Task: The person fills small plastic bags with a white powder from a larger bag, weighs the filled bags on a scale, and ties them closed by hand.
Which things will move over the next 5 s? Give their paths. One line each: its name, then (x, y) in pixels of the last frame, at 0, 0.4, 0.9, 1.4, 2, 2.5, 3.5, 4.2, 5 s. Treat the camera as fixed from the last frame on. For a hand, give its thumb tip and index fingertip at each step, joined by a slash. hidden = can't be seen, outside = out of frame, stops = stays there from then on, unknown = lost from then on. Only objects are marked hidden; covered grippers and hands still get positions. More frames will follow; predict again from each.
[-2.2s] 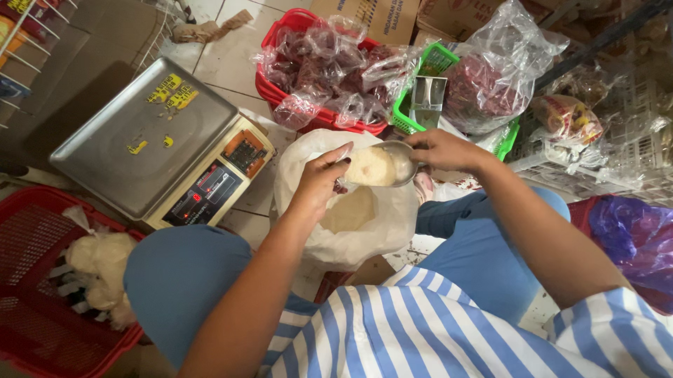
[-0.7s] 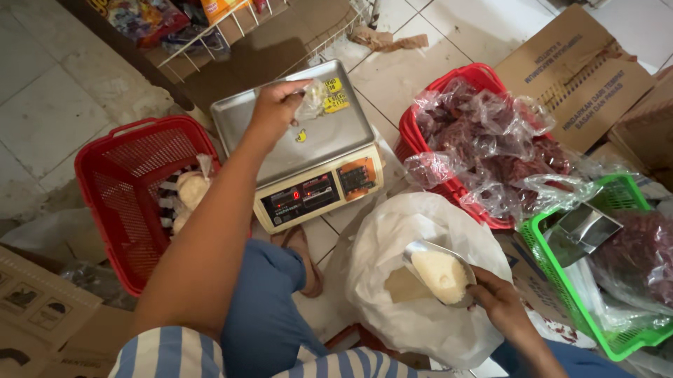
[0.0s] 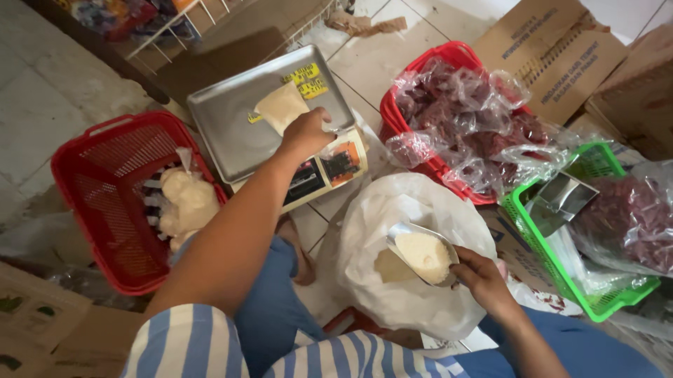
metal scoop: (425, 254) (424, 255) (430, 246) (478, 240) (523, 301) (516, 276) (447, 249) (429, 240) (416, 240)
small clear plastic bag of white powder: (285, 108) (283, 107) (309, 106) (394, 223) (460, 290) (457, 281) (362, 205) (245, 94) (261, 97)
left hand: (333, 137)/(327, 119) (334, 154)/(313, 122) (308, 105)/(311, 105) (389, 180)/(389, 189) (478, 260)/(466, 277) (481, 243)/(469, 261) (359, 156)/(362, 166) (281, 85)/(280, 87) (317, 136)/(294, 128)
right hand: (454, 269)/(445, 252) (454, 270)/(445, 253) (460, 264)/(449, 248) (515, 262)/(502, 241) (568, 309)/(572, 306) (563, 287)/(555, 259) (473, 259)/(460, 251) (452, 247)/(444, 242) (440, 246)/(434, 235)

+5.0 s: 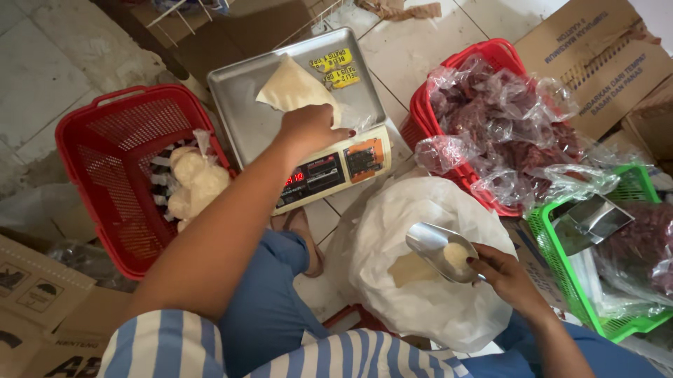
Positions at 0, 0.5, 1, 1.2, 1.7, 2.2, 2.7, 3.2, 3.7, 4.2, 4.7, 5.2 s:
metal scoop: (444, 253) (451, 258) (482, 267) (507, 265) (605, 360) (585, 298) (423, 266) (430, 248) (395, 269) (423, 260) (485, 288) (566, 316)
small clear plastic bag of white powder: (299, 90) (301, 98) (344, 116) (390, 175) (466, 284) (468, 263) (448, 207) (437, 211) (438, 211) (447, 240) (465, 252) (477, 269)
left hand: (354, 138)/(328, 126) (355, 122)/(350, 115) (330, 74)/(334, 74) (385, 124)/(386, 129) (478, 246)/(476, 258) (471, 228)/(470, 238) (440, 193)/(439, 206) (422, 200)/(424, 208) (424, 201)/(428, 208) (448, 211)/(445, 225) (471, 221)/(468, 230) (490, 243)/(487, 253)
right hand: (470, 263)/(463, 250) (478, 269)/(470, 254) (507, 277)/(498, 259) (529, 278)/(522, 260) (634, 336)/(625, 311) (624, 287)/(629, 283) (436, 271)/(437, 266) (437, 253)/(442, 250) (405, 273)/(401, 258) (429, 266)/(429, 261) (506, 299)/(498, 274) (609, 321)/(583, 299)

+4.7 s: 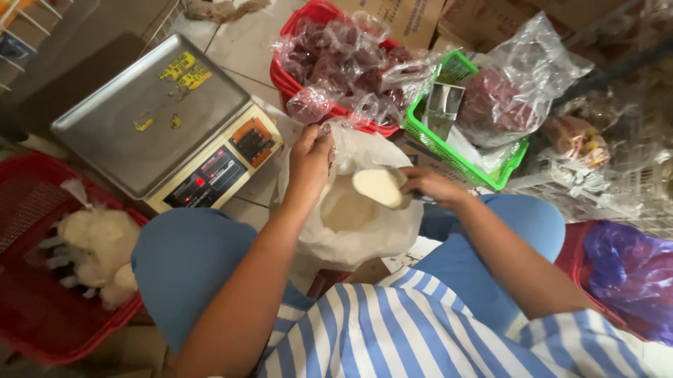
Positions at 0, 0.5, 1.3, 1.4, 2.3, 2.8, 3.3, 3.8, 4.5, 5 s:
metal scoop: (381, 187) (405, 156) (406, 148) (403, 151) (352, 218) stops
small clear plastic bag of white powder: (339, 160) (357, 170) (363, 181) (363, 182) (344, 160) (352, 166) (355, 167) (356, 169) (249, 140) (134, 102)
left hand: (329, 133)/(331, 141) (355, 144)/(358, 153) (364, 153)/(364, 163) (362, 152)/(362, 159) (332, 132)/(338, 143) (342, 134)/(343, 154) (341, 138)/(340, 156) (343, 143)/(341, 158) (218, 102)/(223, 106) (116, 140)/(115, 137)
right hand: (404, 189)/(393, 176) (448, 153)/(432, 150) (444, 138)/(436, 127) (439, 141)/(434, 132) (373, 216)/(373, 209) (369, 188)/(376, 162) (387, 170)/(384, 164) (401, 171)/(398, 163) (247, 102)/(242, 106) (210, 97)/(206, 101)

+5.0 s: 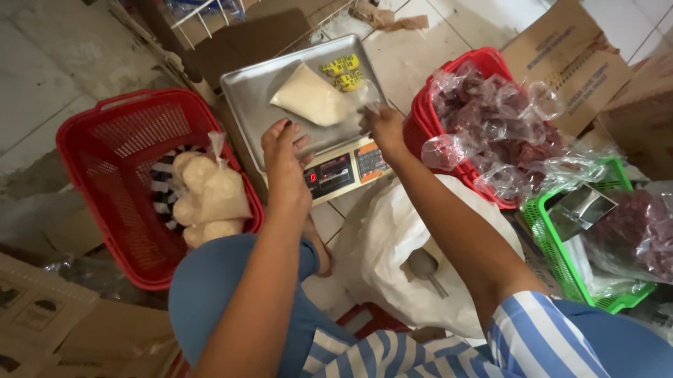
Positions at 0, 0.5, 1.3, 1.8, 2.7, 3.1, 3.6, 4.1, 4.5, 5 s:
small clear plastic bag of white powder: (313, 97) (313, 97) (333, 111) (522, 322) (475, 348) (468, 346) (449, 340) stops
left hand: (292, 129)/(287, 121) (309, 142)/(308, 134) (357, 167)/(339, 144) (471, 273)/(469, 239) (452, 297)/(446, 305) (459, 300)/(459, 313) (445, 301)/(447, 313) stops
right hand: (366, 111)/(359, 112) (387, 160)/(402, 136) (363, 133)/(358, 129) (507, 264)/(499, 248) (480, 279)/(470, 271) (467, 269)/(453, 263) (445, 268)/(426, 267) stops

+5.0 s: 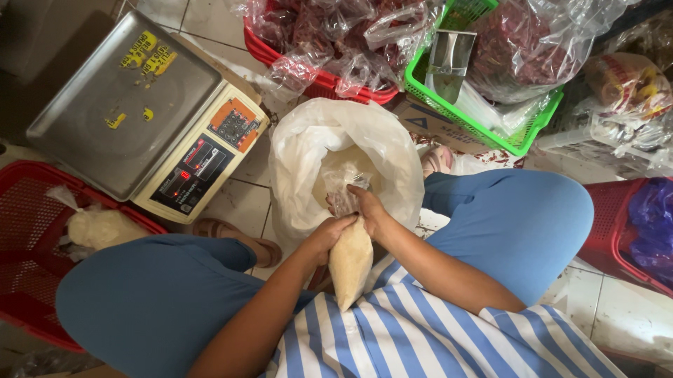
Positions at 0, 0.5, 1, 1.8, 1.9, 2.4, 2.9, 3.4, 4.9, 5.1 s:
small clear plastic bag of white powder: (350, 257) (351, 258) (351, 258) (350, 256) (350, 254) (338, 224) (188, 170) (83, 123) (115, 116) (109, 121)
left hand: (355, 216)/(364, 224) (355, 215)/(364, 222) (354, 215)/(363, 222) (355, 211)/(362, 225) (354, 211)/(362, 224) (343, 192)/(335, 205) (184, 150)/(189, 129) (92, 110)/(104, 99) (164, 114)/(159, 116) (171, 101)/(163, 109)
right hand: (349, 187)/(334, 194) (349, 187)/(334, 194) (349, 185)/(333, 193) (355, 181)/(341, 186) (359, 176)/(344, 178) (357, 168)/(356, 160) (150, 139)/(148, 139) (157, 79)/(156, 82) (204, 95)/(200, 85) (182, 107)/(181, 106)

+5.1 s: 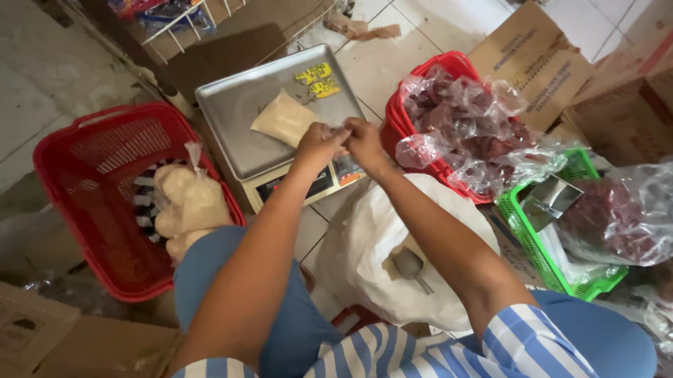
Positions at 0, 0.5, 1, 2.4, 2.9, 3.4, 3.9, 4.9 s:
metal scoop: (409, 265) (409, 265) (409, 265) (402, 260) (407, 246) (382, 264) (394, 251) (472, 250)
small clear plastic bag of white powder: (288, 120) (365, 190) (432, 233) (407, 231) (398, 238) (387, 233) (398, 233) (429, 257)
left hand: (345, 130)/(328, 130) (360, 142)/(360, 151) (424, 213)/(416, 210) (389, 216)/(394, 212) (380, 220)/(383, 223) (374, 217)/(376, 220) (384, 214)/(388, 218) (429, 228)/(434, 232)
right hand: (343, 136)/(343, 135) (381, 156)/(379, 155) (471, 211)/(474, 219) (411, 274)/(417, 272) (426, 253)/(429, 251) (402, 267)/(398, 256) (414, 256)/(411, 242) (540, 276)/(525, 247)

